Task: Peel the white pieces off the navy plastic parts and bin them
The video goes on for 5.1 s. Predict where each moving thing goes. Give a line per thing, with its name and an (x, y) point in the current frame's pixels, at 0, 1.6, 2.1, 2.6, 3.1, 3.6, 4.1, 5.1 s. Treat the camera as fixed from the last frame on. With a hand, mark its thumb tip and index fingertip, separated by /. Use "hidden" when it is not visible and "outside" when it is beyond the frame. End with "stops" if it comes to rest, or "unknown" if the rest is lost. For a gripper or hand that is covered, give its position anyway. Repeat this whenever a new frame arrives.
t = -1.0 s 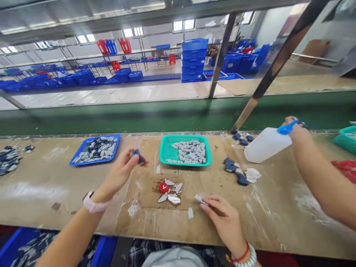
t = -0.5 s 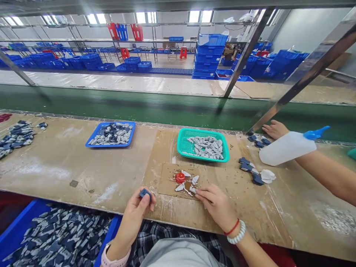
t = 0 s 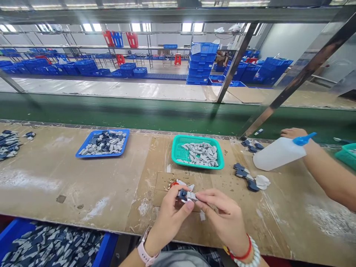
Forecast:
navy plastic part: hidden hidden hidden (211, 111) (131, 206) (176, 197) (182, 198) hidden
small white piece: hidden (199, 174) (215, 182) (233, 192) (189, 199) (198, 192) (187, 199) hidden
left hand: (193, 201)/(191, 192) (158, 139)/(158, 140) (237, 120)/(235, 116) (217, 113)/(213, 114) (129, 208)/(133, 198) (179, 199)/(182, 193) (189, 200)/(192, 196) unknown
right hand: (199, 201)/(194, 197) (198, 177)/(195, 177) unknown

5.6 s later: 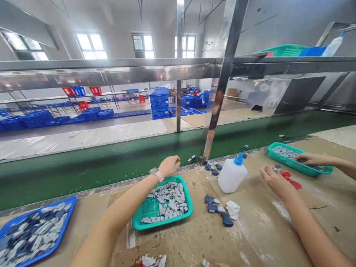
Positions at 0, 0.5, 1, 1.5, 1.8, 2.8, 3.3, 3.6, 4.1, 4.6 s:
navy plastic part: hidden (176, 153) outside outside outside hidden hidden hidden hidden hidden
navy plastic part: (209, 199) (209, 199) (209, 199) (209, 199) (209, 199) (209, 199) (194, 197) (183, 196) (159, 193) outside
left hand: (180, 161)/(178, 158) (186, 153)/(185, 153) outside outside outside unknown

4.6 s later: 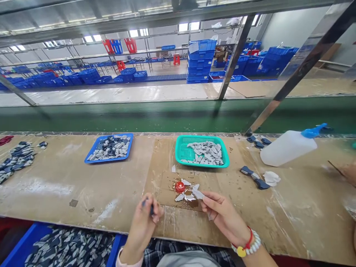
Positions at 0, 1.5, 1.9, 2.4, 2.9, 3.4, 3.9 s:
navy plastic part: hidden hidden hidden hidden (209, 116) (149, 176) (170, 202)
small white piece: hidden hidden hidden (197, 155) (224, 164) (199, 188) (201, 196)
left hand: (149, 200)/(151, 206) (102, 209)/(99, 206) (163, 138)/(165, 138) (215, 123)/(217, 119) (213, 118)/(211, 116) (156, 181)/(155, 174) (172, 202)/(176, 202)
right hand: (203, 198)/(199, 194) (211, 172)/(204, 172) (172, 143)/(173, 140) (199, 155)/(196, 156) (233, 168)/(222, 160) (204, 192)/(200, 190) (203, 199)/(199, 196)

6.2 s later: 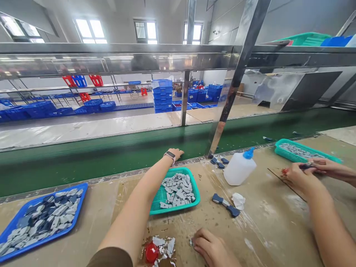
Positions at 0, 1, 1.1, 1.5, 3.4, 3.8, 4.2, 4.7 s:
navy plastic part: hidden (197, 176) (197, 176) (197, 176) (197, 176) (173, 154) (141, 162) outside
left hand: (186, 154)/(184, 150) outside outside outside (109, 188)/(110, 185) (180, 146)/(177, 143) (151, 162)/(148, 162) outside

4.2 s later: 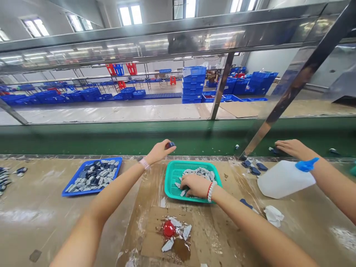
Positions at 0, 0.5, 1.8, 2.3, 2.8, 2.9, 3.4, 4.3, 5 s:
navy plastic part: (170, 145) (102, 259) (177, 258) hidden hidden hidden hidden hidden hidden
small white piece: hidden (191, 210) (181, 256) hidden hidden hidden hidden hidden hidden
navy plastic part: (237, 148) (237, 148) (237, 148) (237, 148) (237, 148) (237, 148) (190, 144) (140, 255) (180, 255)
small white piece: hidden hidden hidden hidden hidden hidden (179, 182) (187, 249) (186, 259)
left hand: (176, 147)/(173, 147) (116, 248)/(116, 244) (184, 252)/(190, 255) unknown
right hand: (188, 197)/(182, 191) (190, 205)/(188, 204) outside (177, 188)/(176, 184) (178, 182)/(174, 185) (179, 182)/(172, 185) (178, 178)/(179, 181) (190, 254)/(187, 249) outside

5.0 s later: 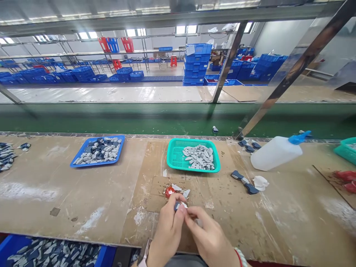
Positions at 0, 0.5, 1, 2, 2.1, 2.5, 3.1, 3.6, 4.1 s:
navy plastic part: (215, 130) (215, 130) (215, 130) (176, 119) (161, 130) (115, 223) (137, 220) (141, 215) (175, 203)
small white piece: hidden hidden hidden (177, 151) (179, 147) (200, 179) (184, 205) (180, 206) (187, 197)
right hand: (191, 221)/(178, 213) (186, 152)/(188, 154) (183, 151)/(184, 153) (175, 152)/(176, 152) (177, 149)/(176, 150) (202, 178)/(194, 176) (185, 210)/(186, 206) (190, 213)/(184, 211) (192, 202)/(188, 199)

